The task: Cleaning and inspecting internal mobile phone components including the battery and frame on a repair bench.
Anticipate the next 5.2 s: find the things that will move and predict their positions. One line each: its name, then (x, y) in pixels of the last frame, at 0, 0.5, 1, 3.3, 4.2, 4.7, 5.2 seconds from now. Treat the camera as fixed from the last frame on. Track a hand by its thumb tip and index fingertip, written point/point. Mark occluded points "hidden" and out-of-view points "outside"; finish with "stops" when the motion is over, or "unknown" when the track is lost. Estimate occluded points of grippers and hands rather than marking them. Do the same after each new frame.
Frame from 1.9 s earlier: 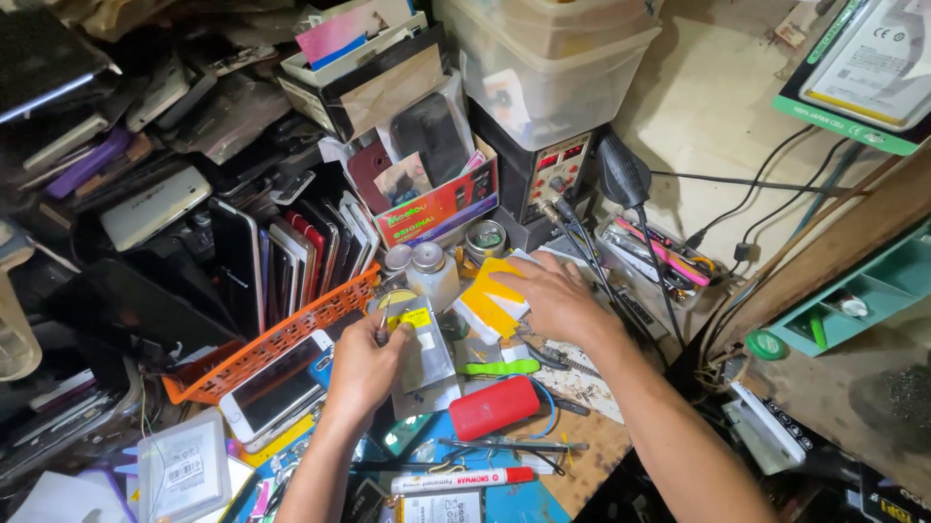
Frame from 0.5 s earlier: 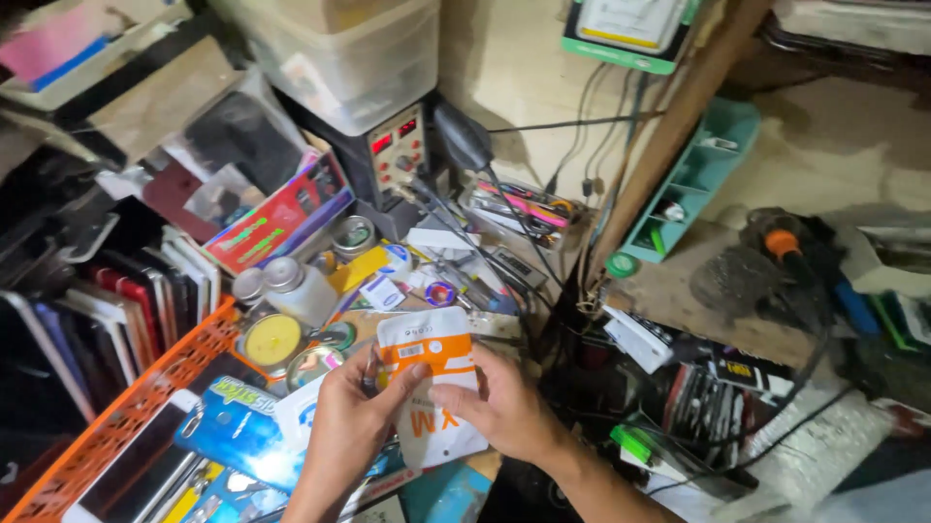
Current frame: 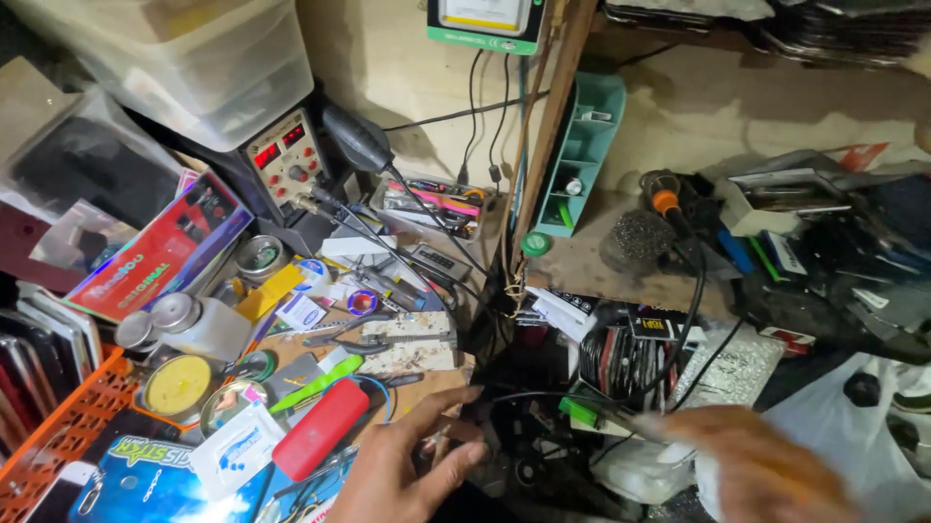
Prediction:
orange and white packet: (640, 426) (625, 323) (662, 325) hidden hidden hidden hidden
red rounded case: (320, 429) (320, 429) (320, 429) (320, 429) (442, 236) (331, 414) (316, 428)
left hand: (479, 444)/(472, 388) (369, 383)/(381, 378) (331, 380)/(307, 381) (264, 276)/(255, 245) (300, 401)/(287, 385) (308, 375)/(305, 397) (333, 329)/(324, 341)
right hand: (681, 368)/(649, 331) (660, 348)/(641, 312) (691, 339)/(681, 312) unknown

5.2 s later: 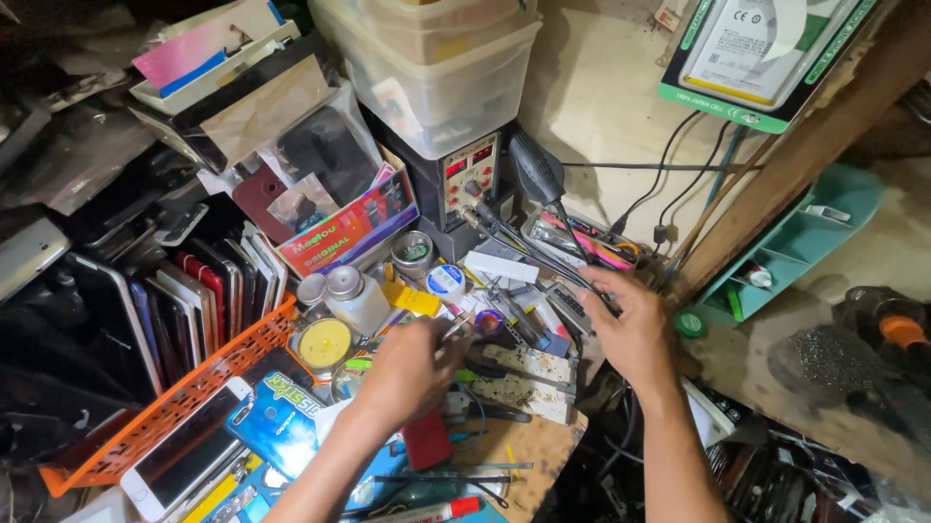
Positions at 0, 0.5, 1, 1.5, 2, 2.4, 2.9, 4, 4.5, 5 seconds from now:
silver battery with yellow edge: hidden hidden (491, 262) (491, 259) (505, 262) (483, 284) (499, 286) (426, 389) (408, 401) (407, 400)
small black phone battery: hidden hidden hidden hidden hidden (444, 290) (415, 320) (420, 374) (400, 373) (402, 372)
left hand: (466, 344)/(452, 351) (492, 283)/(497, 267) (453, 333)/(449, 309) (461, 351)/(448, 337) (459, 358)/(449, 339) (454, 296)/(441, 297) (411, 317)/(406, 305) (413, 337)/(439, 336) (350, 317)/(425, 334) (359, 319)/(429, 327)
right hand: (583, 297)/(583, 273) (587, 283)/(580, 276) (535, 306)/(542, 288) (489, 272)/(513, 268) (510, 272)/(525, 266) (483, 292)/(490, 267) (510, 276)/(512, 273) (432, 358)/(417, 316) (508, 308)/(502, 264) (500, 301)/(495, 255)

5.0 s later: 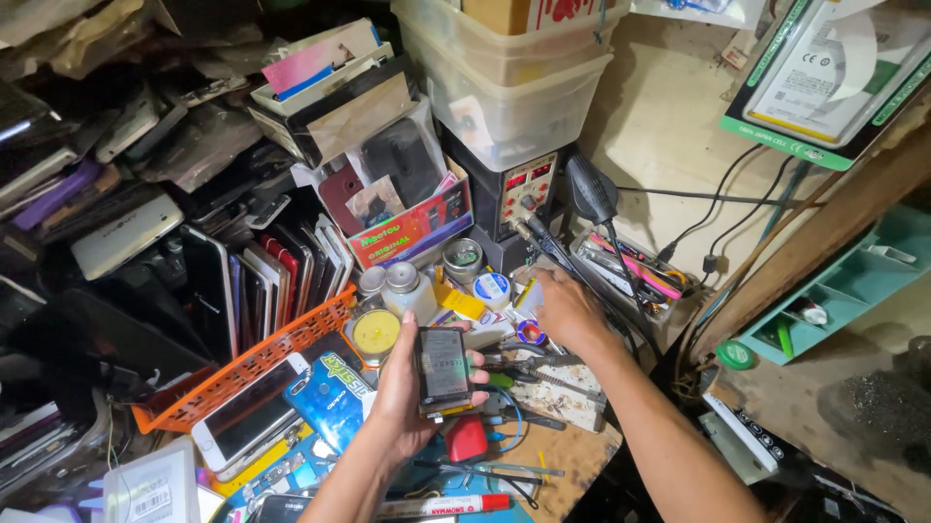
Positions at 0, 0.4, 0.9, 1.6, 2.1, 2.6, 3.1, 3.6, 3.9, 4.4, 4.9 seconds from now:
silver battery with yellow edge: (531, 298) (529, 296) (466, 383) (437, 370) (434, 370) (413, 367) (406, 376) (413, 375) (405, 374) (403, 379) (448, 375)
flat black labelled battery: hidden hidden hidden hidden hidden (479, 362) (498, 387) stops
blue phone keypad: hidden hidden hidden hidden hidden hidden hidden hidden (520, 282) (487, 287) (486, 287)
left hand: (409, 312)/(471, 328) (410, 312)/(471, 336) (436, 313)/(495, 343) (426, 328)/(439, 322) (426, 329)/(444, 321) (400, 324)/(424, 316) (400, 333)/(413, 312) (406, 335)/(419, 314) (400, 335)/(413, 315) (398, 335)/(411, 316) (444, 335)/(459, 318)
right hand: (538, 313)/(536, 269) (544, 303)/(527, 285) (478, 373)/(453, 353) (552, 326)/(548, 304) (541, 308)/(539, 291) (478, 363)/(480, 329) (532, 284)/(533, 290) (528, 284)/(532, 288) (525, 302)/(525, 294) (506, 315)/(489, 306) (605, 331)/(602, 309)

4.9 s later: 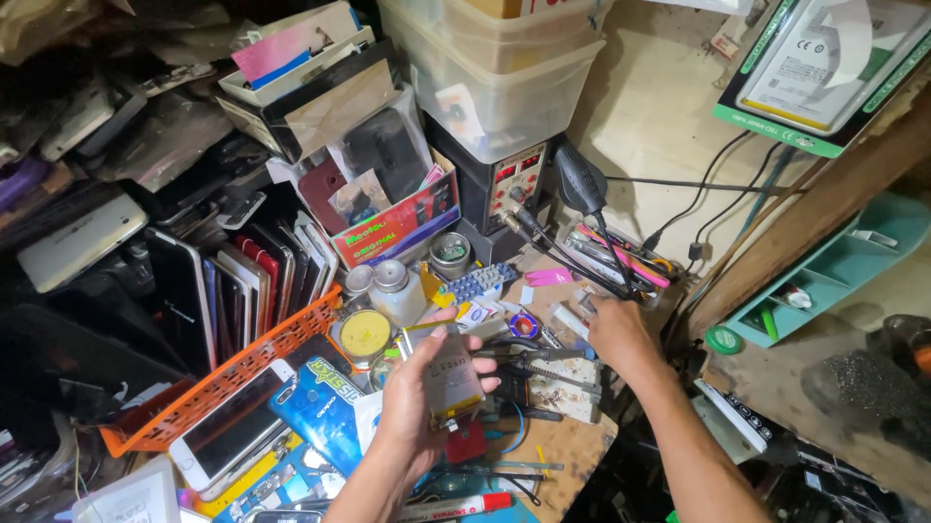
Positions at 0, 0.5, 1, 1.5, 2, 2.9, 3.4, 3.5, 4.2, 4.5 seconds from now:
silver battery with yellow edge: (448, 373) (476, 386) (419, 370) (439, 361) (487, 350) (533, 276) stops
small dark phone part: hidden (492, 373) (436, 389) (457, 376) (501, 359) hidden hidden hidden hidden hidden
blue phone keypad: (477, 282) (477, 282) (477, 282) (477, 282) (477, 282) (477, 282) (497, 277) (537, 271) (544, 275) (557, 275)
left hand: (441, 332)/(454, 314) (450, 322)/(498, 342) (440, 351)/(433, 319) (449, 338)/(463, 329) (493, 327)/(503, 318) (465, 367)/(460, 353) (451, 377)/(437, 340) (454, 376)/(439, 339) (452, 373)/(438, 337) (463, 369)/(447, 333)
right hand: (596, 320)/(592, 299) (538, 378)/(517, 363) (565, 322)/(559, 301) (538, 297)/(534, 269) (499, 399)/(500, 314) (529, 303)/(539, 259) (526, 267)/(512, 257) (549, 266)/(539, 255) (565, 301)/(555, 277) (528, 302)/(526, 274)

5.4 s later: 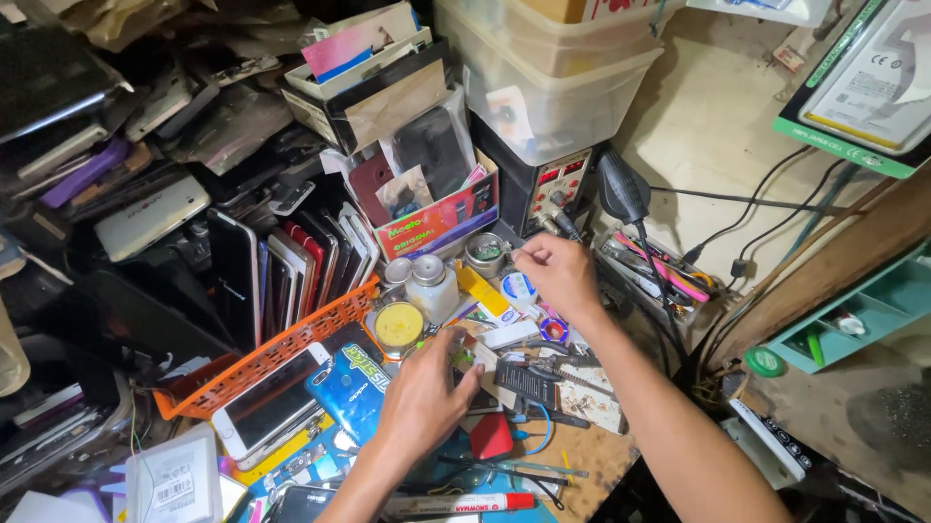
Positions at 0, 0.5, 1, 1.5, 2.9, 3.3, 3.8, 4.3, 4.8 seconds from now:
white rectangular bar: (511, 334) (522, 302) (701, 259) (688, 254) hidden hidden hidden hidden hidden
small tube with red collar: (606, 340) (606, 340) (606, 340) (606, 340) (595, 336) (635, 304) (608, 296) hidden hidden
left hand: (478, 368)/(463, 334) (458, 385)/(466, 368) (504, 371)/(495, 343) (490, 378)/(483, 347) (481, 389)/(465, 359) (544, 360)/(537, 337) (542, 407)/(533, 362) (472, 354)/(465, 341) (451, 363)/(448, 347)
right hand: (515, 258)/(521, 269) (532, 322)/(523, 292) (705, 275)/(714, 264) (682, 269)/(705, 245) (597, 342)/(589, 326) (630, 319)/(634, 294) (617, 313)/(617, 293) (485, 278)/(485, 269) (454, 262)/(442, 250)

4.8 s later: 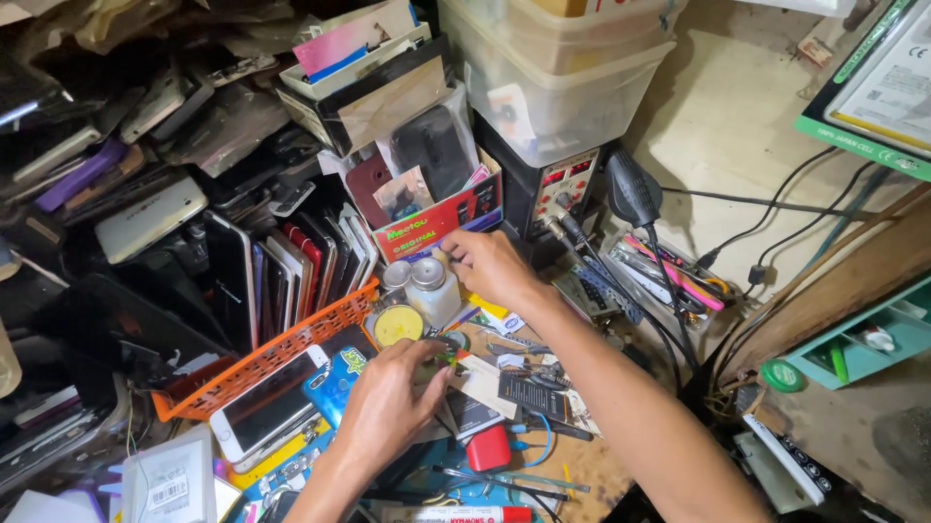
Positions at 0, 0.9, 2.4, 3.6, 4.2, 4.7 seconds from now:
round tin with blue-white lid: hidden (531, 282) hidden (490, 264) (462, 306) (490, 293)
flat yellow strip: (489, 307) (489, 307) (592, 310) hidden (548, 304) hidden
left hand: (448, 371)/(446, 354) (456, 383)/(442, 348) (485, 283)/(483, 286) (450, 296)/(427, 257) (457, 283)/(427, 231) (430, 309)/(402, 252)
right hand: (455, 266)/(443, 254) (526, 301)/(519, 276) (610, 339)/(608, 325) (488, 291)/(485, 251) (449, 320)/(449, 287) (489, 323)/(491, 297)

